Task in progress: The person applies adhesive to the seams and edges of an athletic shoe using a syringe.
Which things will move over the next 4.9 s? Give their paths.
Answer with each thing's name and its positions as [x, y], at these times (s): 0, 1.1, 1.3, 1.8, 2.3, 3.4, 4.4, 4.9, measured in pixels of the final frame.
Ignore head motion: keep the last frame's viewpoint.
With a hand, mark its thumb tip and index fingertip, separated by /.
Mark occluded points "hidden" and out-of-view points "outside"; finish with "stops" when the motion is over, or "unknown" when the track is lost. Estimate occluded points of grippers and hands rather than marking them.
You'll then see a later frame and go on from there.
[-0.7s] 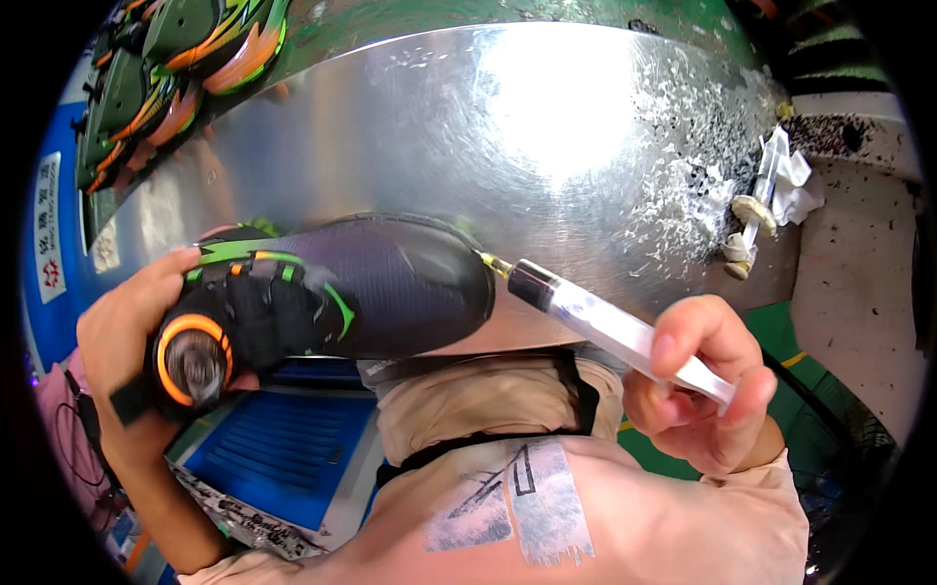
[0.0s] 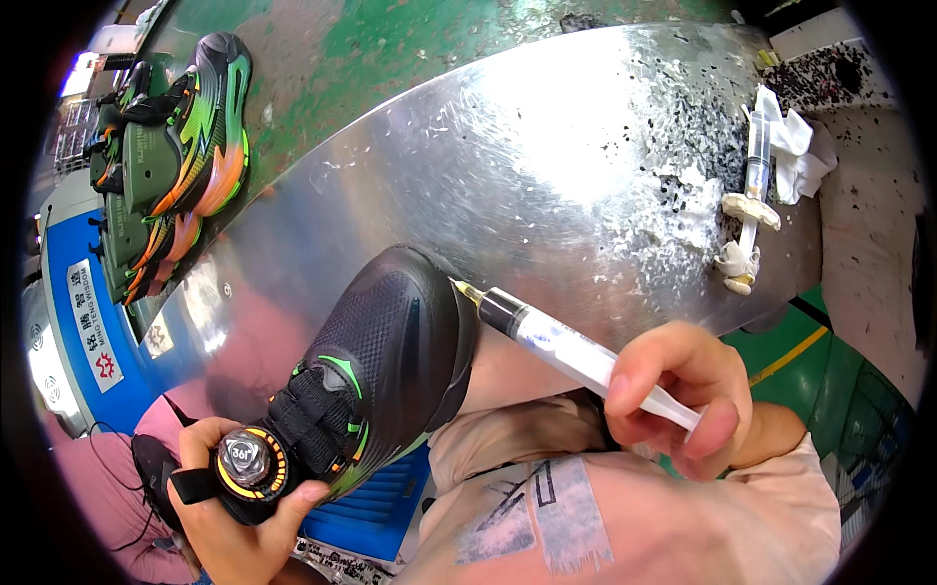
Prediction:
black, green and orange athletic shoe: [359, 388] [421, 367] [431, 374] [327, 340] [393, 298] [374, 362] [388, 394] [395, 402]
slim syringe with black tip: [564, 348] [555, 433] [557, 438] [608, 250] [546, 247] stops
syringe with tape-wrapped grip and plunger: [753, 190] [753, 190] [753, 190] [753, 190] [752, 163] [327, 374] [577, 463] [499, 570]
left hand: [310, 499]/[209, 438] [376, 437]/[291, 386] [374, 436]/[299, 385] [256, 376]/[211, 326] [335, 356]/[333, 289] [475, 495]/[478, 479] [447, 493]/[447, 490] [451, 510]/[454, 508]
right hand: [737, 455]/[583, 376] [588, 567]/[544, 446] [558, 556]/[543, 475] [580, 376]/[574, 287] [703, 246]/[720, 145] unknown

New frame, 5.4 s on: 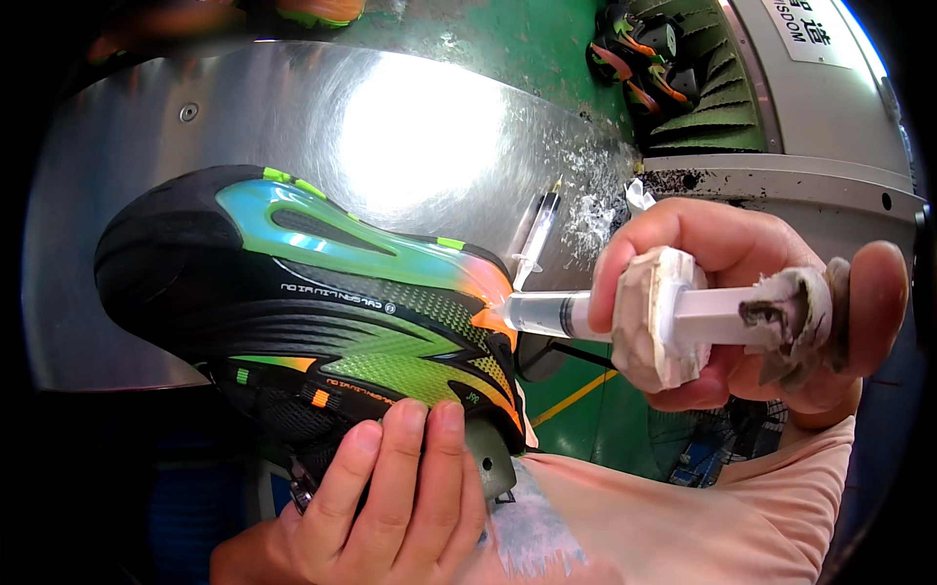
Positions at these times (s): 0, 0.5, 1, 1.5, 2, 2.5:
black, green and orange athletic shoe: [322, 325] [308, 305] [294, 277] [360, 312] [400, 227] [293, 216]
syringe with tape-wrapped grip and plunger: [644, 316] [648, 333] [634, 340] [605, 335] [688, 224] [622, 244]
left hand: [451, 473]/[450, 457] [457, 463]/[450, 442] [445, 462]/[439, 445] [412, 435]/[415, 409] [304, 303]/[408, 100] [256, 150]/[286, 12]

